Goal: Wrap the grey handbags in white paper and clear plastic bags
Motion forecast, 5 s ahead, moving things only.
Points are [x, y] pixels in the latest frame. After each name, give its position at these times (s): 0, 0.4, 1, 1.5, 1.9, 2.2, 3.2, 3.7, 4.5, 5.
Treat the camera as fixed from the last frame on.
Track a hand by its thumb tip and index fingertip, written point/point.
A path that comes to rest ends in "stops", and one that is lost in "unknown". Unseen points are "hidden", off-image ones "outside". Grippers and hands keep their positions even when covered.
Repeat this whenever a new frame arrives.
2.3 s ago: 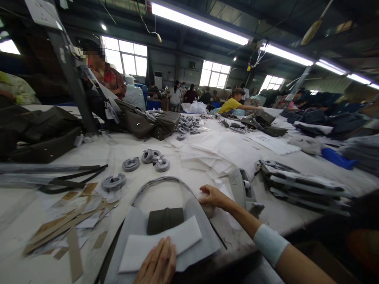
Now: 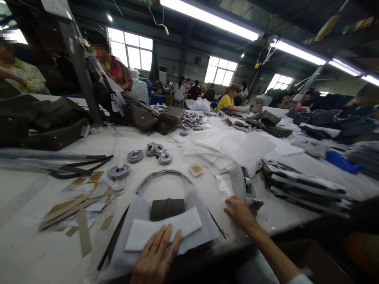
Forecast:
grey handbag in white wrapping paper: [168, 218] [168, 218] [168, 218] [168, 218] [168, 218] [168, 218] [156, 219] [156, 218] [164, 211] [164, 211]
white foam pad: [164, 230] [164, 230] [164, 230] [164, 230] [164, 230] [164, 230] [147, 228] [147, 226] [162, 222] [161, 223]
translucent plastic strip: [224, 188] [225, 192] [231, 257] [191, 231] [189, 222] [187, 221] [172, 222] [171, 218] [185, 231] [186, 227]
left hand: [169, 253]/[180, 233] [172, 246]/[181, 234] [174, 246]/[183, 231] [177, 250]/[183, 233] [173, 249]/[185, 230] [175, 251]/[188, 232] [146, 252]/[165, 232] [144, 250]/[160, 230] [169, 238]/[183, 222] [174, 237]/[185, 223]
right hand: [227, 206]/[225, 204] [229, 204]/[227, 207] outside [186, 201]/[184, 202] [182, 191]/[179, 189] [179, 182]/[178, 182] [187, 192]/[182, 187] [181, 191]/[178, 193] [195, 257]/[200, 265] [185, 205]/[184, 206]

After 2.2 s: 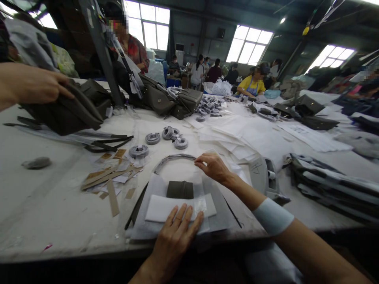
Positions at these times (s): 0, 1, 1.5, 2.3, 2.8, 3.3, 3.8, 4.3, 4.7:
grey handbag in white wrapping paper: [180, 198] [172, 197] [172, 196] [180, 191] [179, 191] [181, 191] stops
white foam pad: [180, 208] [165, 204] [164, 202] [178, 200] [176, 201] [179, 201] stops
translucent plastic strip: [201, 204] [188, 202] [186, 199] [199, 212] [200, 209] [202, 205] [202, 206] [206, 204] [205, 210]
left hand: [190, 228]/[203, 214] [164, 224]/[182, 211] [163, 222]/[177, 208] [184, 215]/[198, 204] [188, 215]/[200, 205] [191, 216]/[201, 205] [191, 215]/[200, 205] [193, 217]/[201, 206] [195, 219]/[201, 207]
right hand: [195, 167]/[193, 166] [203, 177]/[198, 171] [196, 175]/[194, 176] [207, 236]/[211, 243] [202, 189]/[200, 189] [198, 185]/[200, 188] [195, 182]/[194, 179] [200, 183]/[202, 186] [203, 211]/[198, 203]

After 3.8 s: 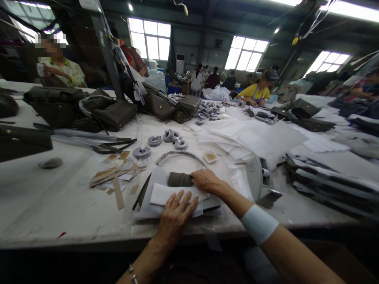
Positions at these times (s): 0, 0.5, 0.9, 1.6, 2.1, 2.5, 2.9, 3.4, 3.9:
translucent plastic strip: [200, 201] [204, 199] [202, 203] [207, 205] [207, 207] [206, 209] [207, 212] [207, 212] [207, 208]
left hand: [189, 208]/[198, 199] [191, 209]/[198, 199] [193, 212]/[198, 201] [191, 208]/[197, 200] [194, 211]/[202, 201] [193, 214]/[206, 205] [191, 215]/[205, 205] [193, 216]/[207, 208] [197, 217]/[207, 208]
right hand: [193, 180]/[193, 177] [198, 181]/[201, 183] [200, 205]/[195, 198] [208, 217]/[204, 221] [210, 219]/[203, 220] [214, 227]/[205, 219] [213, 247]/[213, 243] [227, 236]/[216, 252] [200, 180]/[200, 181]

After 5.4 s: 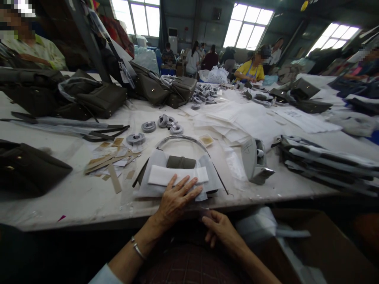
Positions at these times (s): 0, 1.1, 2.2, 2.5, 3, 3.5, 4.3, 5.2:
translucent plastic strip: [201, 192] [202, 192] [202, 192] [201, 190] [201, 182] [199, 181] [199, 184] [200, 184]
left hand: [191, 195]/[202, 189] [194, 194]/[201, 188] [191, 193]/[200, 189] [193, 195]/[198, 192] [189, 193]/[198, 188] [199, 191]/[197, 191] [196, 195]/[195, 194] [196, 192]/[196, 193]
right hand: [203, 218]/[202, 221] [203, 212]/[200, 219] [208, 216]/[200, 217] [202, 214]/[194, 216] [205, 191]/[197, 192] [201, 182]/[199, 185] [201, 211]/[199, 221] [198, 177]/[198, 182]

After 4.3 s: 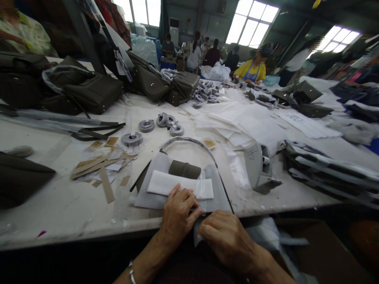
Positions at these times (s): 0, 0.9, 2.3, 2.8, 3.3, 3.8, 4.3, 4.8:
translucent plastic strip: [201, 194] [202, 194] [203, 189] [203, 189] [203, 189] [203, 189] [203, 189] [202, 183]
left hand: [199, 208]/[198, 208] [199, 205]/[199, 207] [199, 208]/[207, 198] [202, 208]/[207, 198] [202, 210]/[206, 198] [202, 213]/[206, 199] [201, 212]/[205, 200] [190, 208]/[198, 194]
right hand: [207, 232]/[203, 243] [201, 188]/[201, 194] [277, 169]/[273, 177] [287, 181]/[286, 188] [223, 202]/[226, 204] [198, 190]/[201, 187] [201, 176]/[198, 158] [189, 209]/[189, 185]

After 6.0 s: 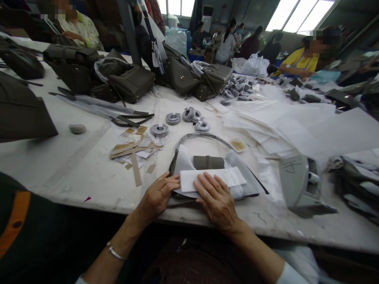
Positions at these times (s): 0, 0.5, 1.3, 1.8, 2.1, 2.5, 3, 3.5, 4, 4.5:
translucent plastic strip: [233, 181] [234, 181] [231, 178] [232, 180] [233, 179] [232, 174] [231, 173] [230, 170] [230, 170] hidden
left hand: [171, 191]/[182, 188] [198, 191]/[195, 175] [188, 192]/[194, 183] [182, 199]/[192, 190] [182, 197]/[190, 187] [182, 193]/[192, 184] [181, 190]/[191, 181] [180, 191]/[191, 182] stops
right hand: [200, 198]/[194, 183] [198, 197]/[195, 181] [195, 195]/[196, 178] [206, 196]/[195, 183] [195, 199]/[194, 183] [195, 189]/[192, 177] [188, 196]/[189, 176] [226, 163]/[228, 153] [229, 167]/[235, 150] [210, 182]/[212, 163]

